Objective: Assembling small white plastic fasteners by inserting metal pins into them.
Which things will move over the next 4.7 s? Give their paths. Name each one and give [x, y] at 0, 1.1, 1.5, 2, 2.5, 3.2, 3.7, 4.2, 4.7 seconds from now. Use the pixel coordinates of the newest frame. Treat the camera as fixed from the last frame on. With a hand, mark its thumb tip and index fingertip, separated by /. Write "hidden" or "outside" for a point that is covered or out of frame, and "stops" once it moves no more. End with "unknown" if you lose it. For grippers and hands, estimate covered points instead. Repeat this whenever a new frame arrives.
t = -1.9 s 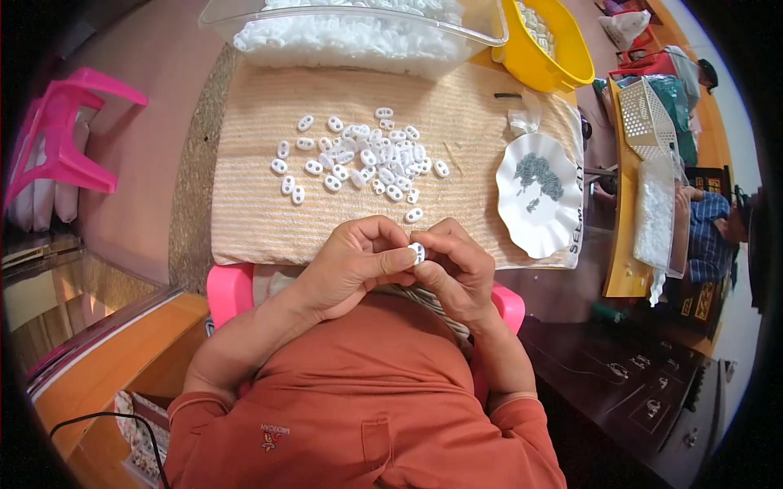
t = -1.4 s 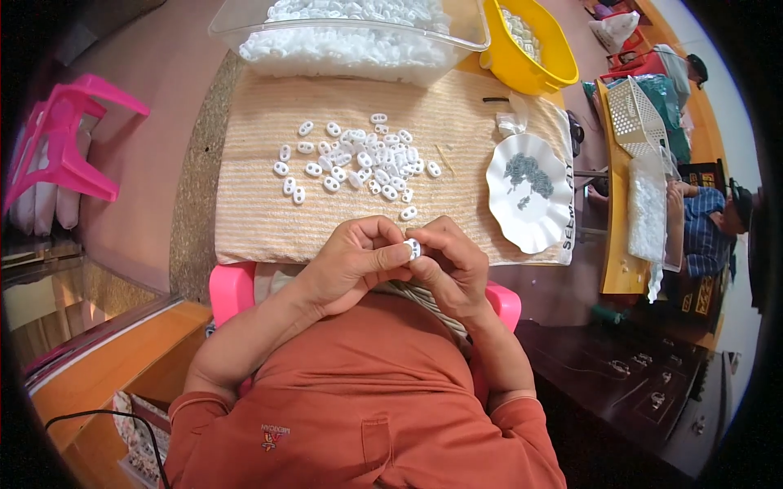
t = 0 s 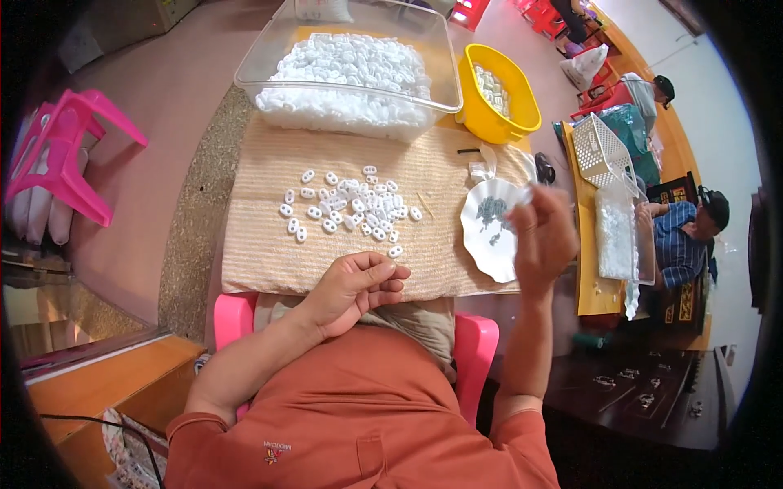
white two-hole fastener housing: [416, 214] [412, 238] [410, 247] [398, 268] [398, 251] stops
small white plastic insert: hidden hidden hidden hidden hidden hidden hidden [399, 241] [395, 256]
left hand: [387, 264]/[397, 268] [393, 269]/[399, 269] [390, 264]/[394, 260] [389, 264]/[397, 266] [385, 259]/[389, 259] [374, 248]/[377, 241] [373, 247]/[377, 241] [381, 254]/[384, 239] [386, 256]/[390, 254]
right hand: [523, 200]/[528, 186] [420, 220]/[426, 219] [415, 253]/[418, 241] [397, 275]/[403, 260] [424, 275]/[430, 269] [400, 242]/[402, 235] [395, 246]/[399, 240] [404, 240]/[407, 236] [404, 261]/[402, 260]

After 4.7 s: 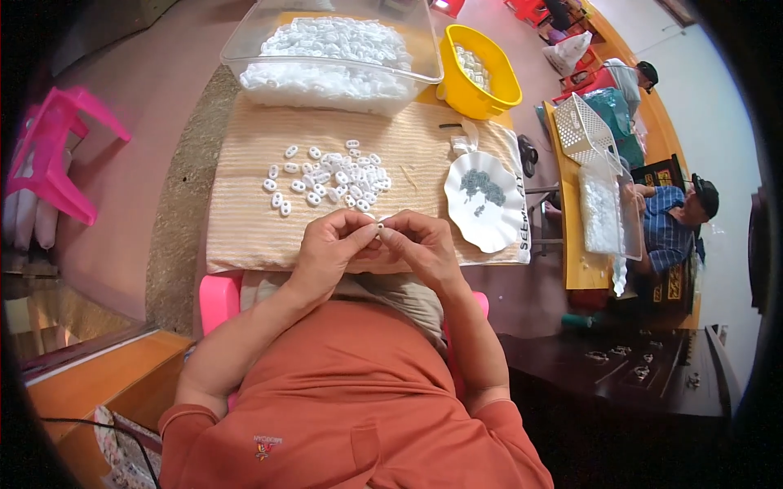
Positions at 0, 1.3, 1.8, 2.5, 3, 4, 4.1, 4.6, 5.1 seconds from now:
small white plastic insert: [379, 227] [385, 242] [386, 241] [384, 242] [381, 236] [384, 244] stops
tiny metal spring pin: hidden hidden hidden [408, 228] [386, 233] [386, 238] [387, 237] [386, 238] hidden
left hand: [370, 227]/[375, 225] [378, 240]/[383, 236] [378, 240]/[384, 235] [377, 236]/[381, 235] [373, 237]/[379, 230] [377, 244]/[381, 236] stops
right hand: [389, 232]/[386, 231] [470, 199]/[471, 194] [469, 204]/[466, 199] [416, 231]/[415, 223] [399, 239]/[395, 233] [395, 243]/[389, 240] stops

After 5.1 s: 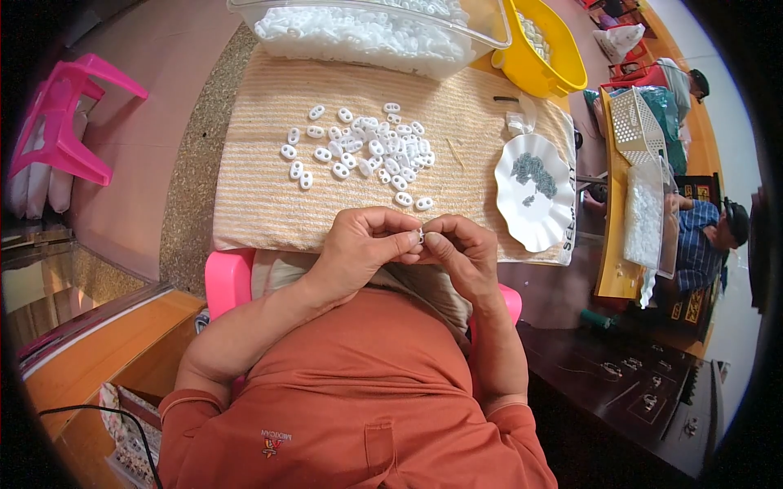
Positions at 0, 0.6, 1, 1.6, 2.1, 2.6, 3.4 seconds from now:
small white plastic insert: [420, 235] [419, 235] [422, 235] [423, 234] [423, 234] [413, 223] [412, 219]
left hand: [412, 237]/[419, 228] [414, 239]/[420, 230] [415, 236]/[421, 227] [416, 243]/[421, 233] [414, 236]/[420, 225] [406, 221]/[409, 212] [404, 221]/[408, 210]
right hand: [432, 235]/[425, 232] [429, 238]/[422, 235] [435, 234]/[423, 231] [429, 236]/[419, 241] [440, 230]/[431, 229] [432, 213]/[434, 201] [438, 216]/[440, 206]

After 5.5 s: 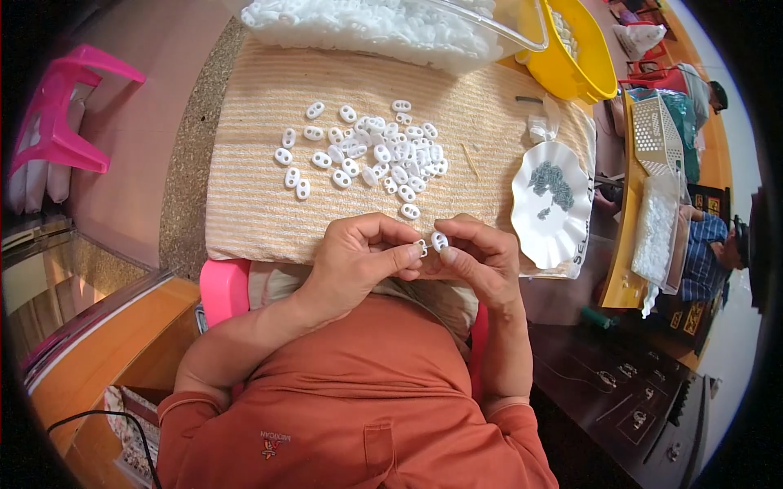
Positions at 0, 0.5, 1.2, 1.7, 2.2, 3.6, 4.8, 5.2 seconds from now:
white two-hole fastener housing: [439, 241] [436, 244] [432, 248] [433, 249] [432, 248] [432, 266] [526, 221] [591, 226]
left hand: [412, 250]/[416, 238] [413, 252]/[418, 240] [415, 252]/[420, 242] [414, 254]/[420, 243] [415, 255]/[420, 243] [422, 264]/[419, 252] [421, 253]/[424, 248] [424, 261]/[425, 257]
right hand: [445, 254]/[437, 226] [442, 257]/[434, 229] [437, 258]/[430, 232] [439, 258]/[430, 233] [439, 259]/[430, 235] [435, 277]/[432, 248] [512, 230]/[522, 202] [571, 227]/[596, 206]

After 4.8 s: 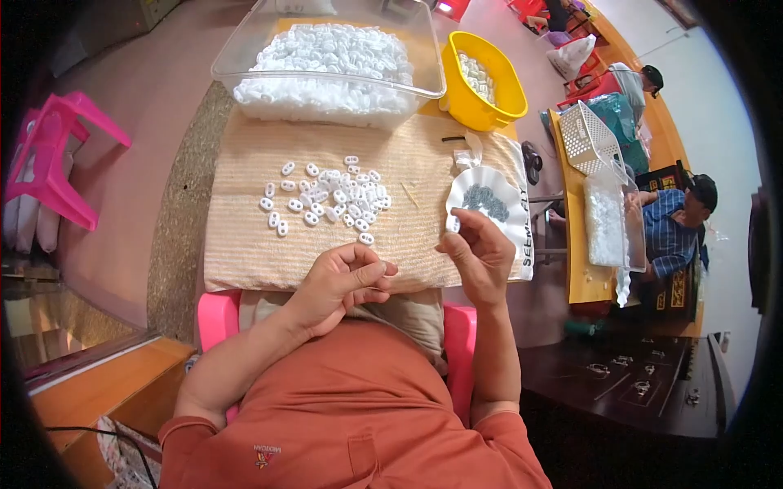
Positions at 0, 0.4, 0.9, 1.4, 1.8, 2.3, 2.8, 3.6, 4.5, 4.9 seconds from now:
white two-hole fastener housing: [453, 224] [501, 209] [573, 114] hidden hidden hidden hidden hidden hidden hidden
left hand: [377, 264]/[380, 263] [379, 270]/[381, 269] [378, 273]/[382, 272] [388, 279]/[391, 277] [394, 284]/[397, 283] [398, 291]/[397, 289] [388, 277]/[390, 275] [381, 267]/[381, 266] [359, 243]/[364, 236] [362, 246]/[366, 248]
right hand: [446, 236]/[451, 213] [492, 219]/[508, 197] [558, 117]/[568, 107] [401, 217]/[400, 205] [385, 222]/[380, 210] [358, 228]/[361, 226] [361, 226]/[360, 219] [358, 226]/[361, 219] [366, 243]/[365, 241] [420, 193]/[421, 183]

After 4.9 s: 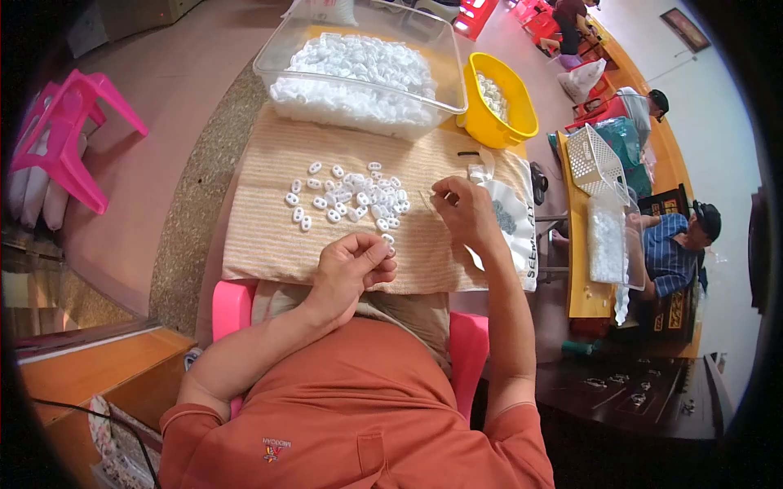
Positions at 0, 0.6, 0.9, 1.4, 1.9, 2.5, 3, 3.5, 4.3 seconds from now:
left hand: [383, 244]/[386, 247] [386, 248]/[388, 249] [385, 249]/[387, 250] [391, 256]/[395, 250] [390, 258]/[394, 251] [389, 258]/[393, 252] [389, 259]/[393, 252] [389, 261]/[393, 253] [387, 253]/[389, 248]
right hand: [437, 201]/[438, 192] [436, 190]/[437, 188] [437, 209]/[437, 201] [410, 254]/[405, 250] [408, 257]/[403, 254] [410, 257]/[405, 254] [409, 257]/[403, 256] [403, 260]/[398, 264] [407, 254]/[402, 252]

